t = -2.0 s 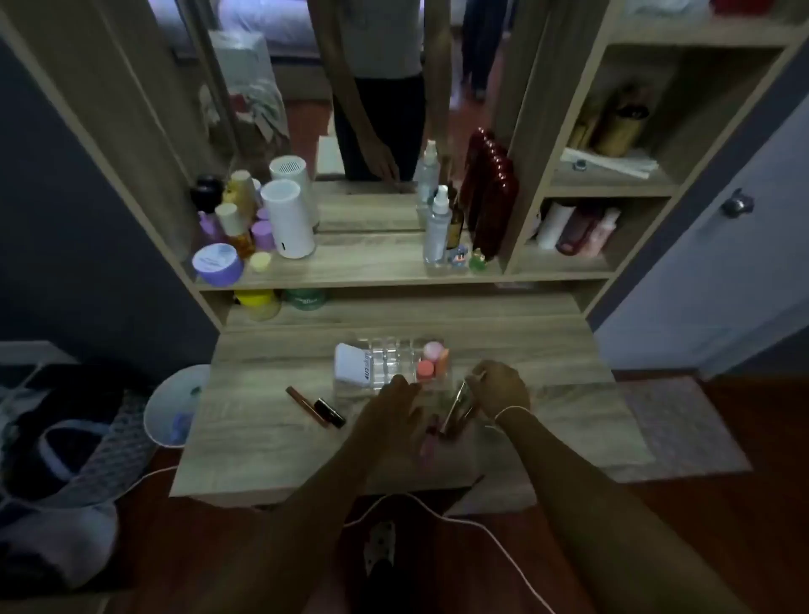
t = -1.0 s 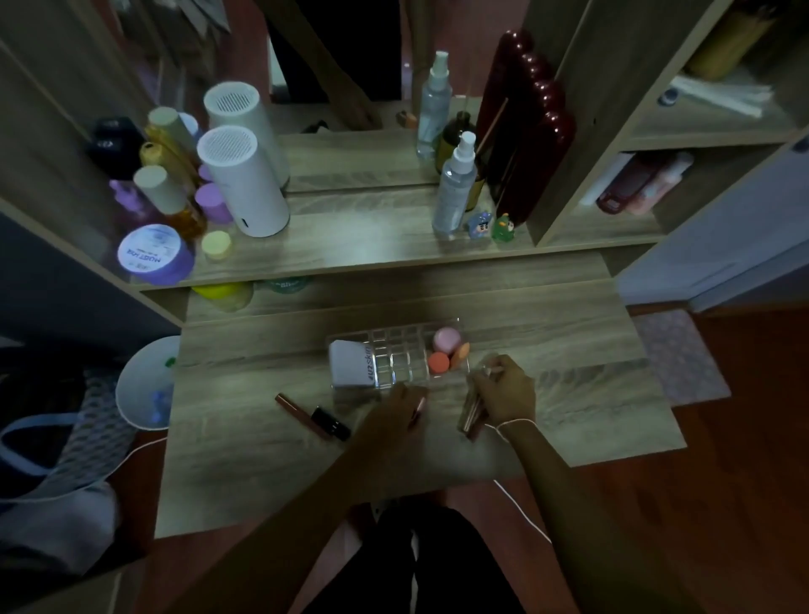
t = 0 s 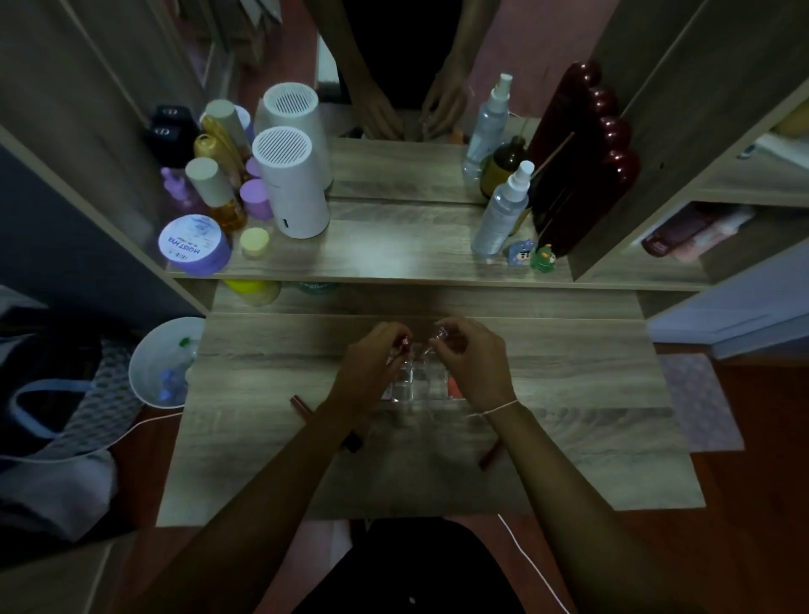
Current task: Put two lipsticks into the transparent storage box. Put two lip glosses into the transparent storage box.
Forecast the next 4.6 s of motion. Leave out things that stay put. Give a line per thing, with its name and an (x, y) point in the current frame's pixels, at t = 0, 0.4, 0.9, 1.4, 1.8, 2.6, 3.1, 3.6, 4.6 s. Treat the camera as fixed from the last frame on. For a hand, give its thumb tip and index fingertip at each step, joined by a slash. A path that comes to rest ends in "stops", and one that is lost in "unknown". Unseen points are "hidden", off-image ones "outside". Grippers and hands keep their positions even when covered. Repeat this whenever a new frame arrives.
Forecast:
brown lip gloss tube: (303, 409) (303, 409) (303, 409) (303, 409) (303, 409) (309, 410) (344, 368) (399, 361) (396, 363)
dark red lip gloss tube: (490, 454) (490, 454) (490, 454) (490, 454) (490, 454) (509, 446) (508, 457) (510, 463) (482, 339)
left hand: (407, 353)/(409, 341) (404, 352)/(405, 340) (410, 358)/(408, 336) (376, 368)/(366, 329) (312, 388)/(294, 366) (311, 389)/(296, 384) (344, 351)/(334, 338) (411, 368)/(404, 353) (409, 368)/(403, 352)
right hand: (434, 343)/(436, 328) (421, 350)/(420, 332) (424, 350)/(424, 333) (442, 355)/(449, 325) (518, 375)/(533, 350) (500, 432)/(524, 420) (496, 430)/(520, 424) (494, 439)/(519, 432) (482, 336)/(493, 324)

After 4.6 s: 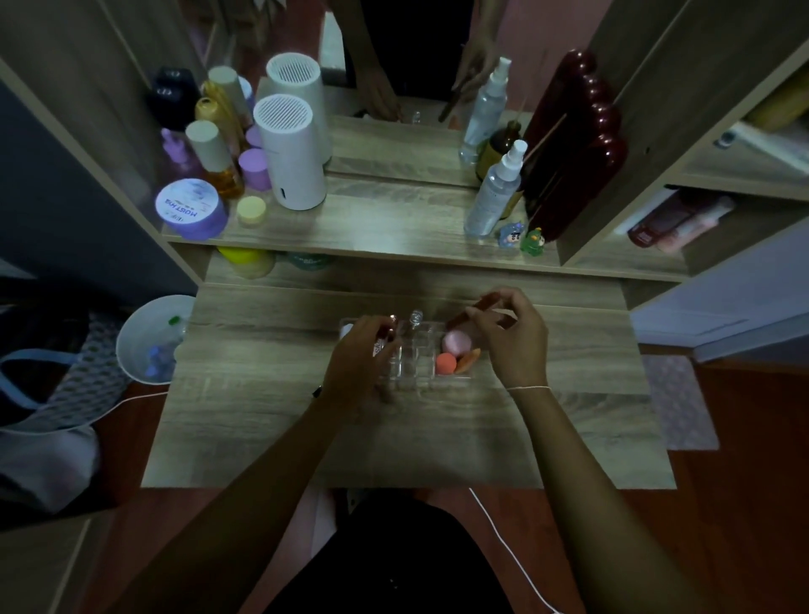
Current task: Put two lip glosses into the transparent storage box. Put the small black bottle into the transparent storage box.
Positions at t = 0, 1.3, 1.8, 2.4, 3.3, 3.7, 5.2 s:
brown lip gloss tube: (386, 337) (387, 341) (395, 341) (403, 340) stops
dark red lip gloss tube: (470, 313) (430, 327) (433, 326) stops
small black bottle: (317, 394) (317, 394) (317, 394) (317, 394) (331, 403) (371, 401) (420, 346)
left hand: (399, 341)/(393, 327) (389, 349)/(384, 339) (384, 352)/(378, 340) (290, 359)/(282, 343) (279, 403)/(248, 378) (280, 403)/(250, 376) (370, 417)/(351, 376)
right hand: (470, 311)/(482, 299) (427, 338)/(424, 322) (433, 341)/(428, 323) (390, 364)/(387, 346) (323, 406)/(326, 378) (364, 411)/(363, 383) (417, 357)/(414, 346)

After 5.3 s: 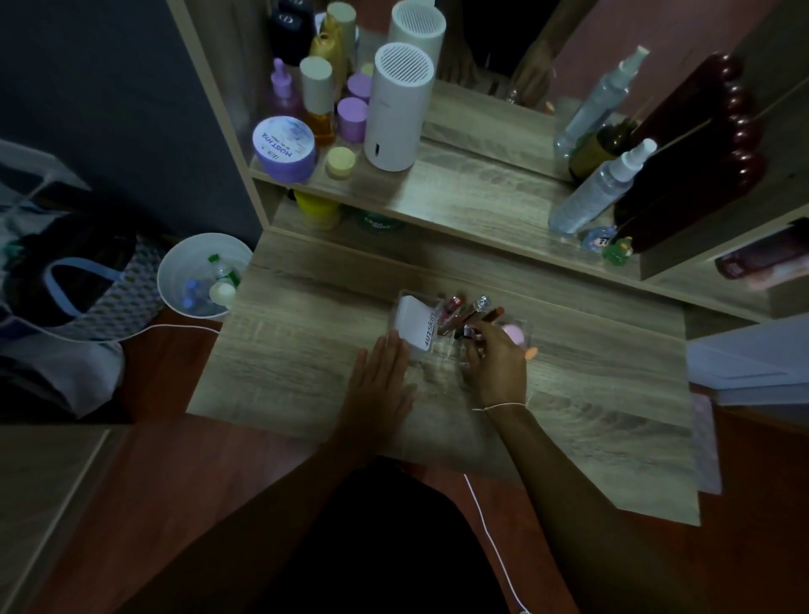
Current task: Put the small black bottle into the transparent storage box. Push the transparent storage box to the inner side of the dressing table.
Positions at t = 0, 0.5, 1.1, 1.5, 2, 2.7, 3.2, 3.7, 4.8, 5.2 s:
transparent storage box: (456, 338) (456, 338) (456, 338) (456, 338) (456, 338) (456, 338) (456, 338) (482, 339) (578, 352) (591, 350)
left hand: (414, 393)/(400, 348) (415, 396)/(401, 351) (409, 391)/(395, 347) (402, 388)/(387, 348) (410, 382)/(392, 342) (398, 382)/(379, 339) (401, 383)/(386, 343) (420, 363)/(413, 335) (527, 361)/(517, 340) (536, 362)/(531, 340)
right hand: (473, 343)/(470, 329) (474, 350)/(472, 330) (483, 323)/(493, 294) (471, 322)/(485, 289) (476, 323)/(488, 287) (535, 392)/(555, 357) (500, 409)/(520, 370) (526, 409)/(545, 374) (632, 411)/(640, 384) (638, 409)/(647, 386)

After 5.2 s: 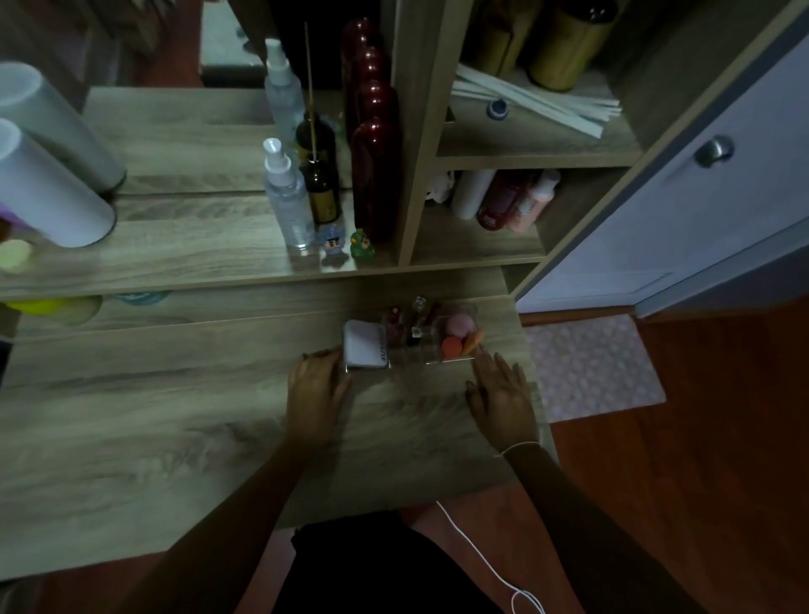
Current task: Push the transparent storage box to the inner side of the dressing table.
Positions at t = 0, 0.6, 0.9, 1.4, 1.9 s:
left hand: (349, 377)/(341, 355) (359, 364)/(348, 349) (358, 362)/(347, 343) (381, 401)/(353, 361) (376, 410)/(353, 372)
right hand: (471, 384)/(477, 356) (473, 371)/(479, 342) (472, 373)/(479, 341) (464, 375)/(482, 342) (461, 404)/(479, 381)

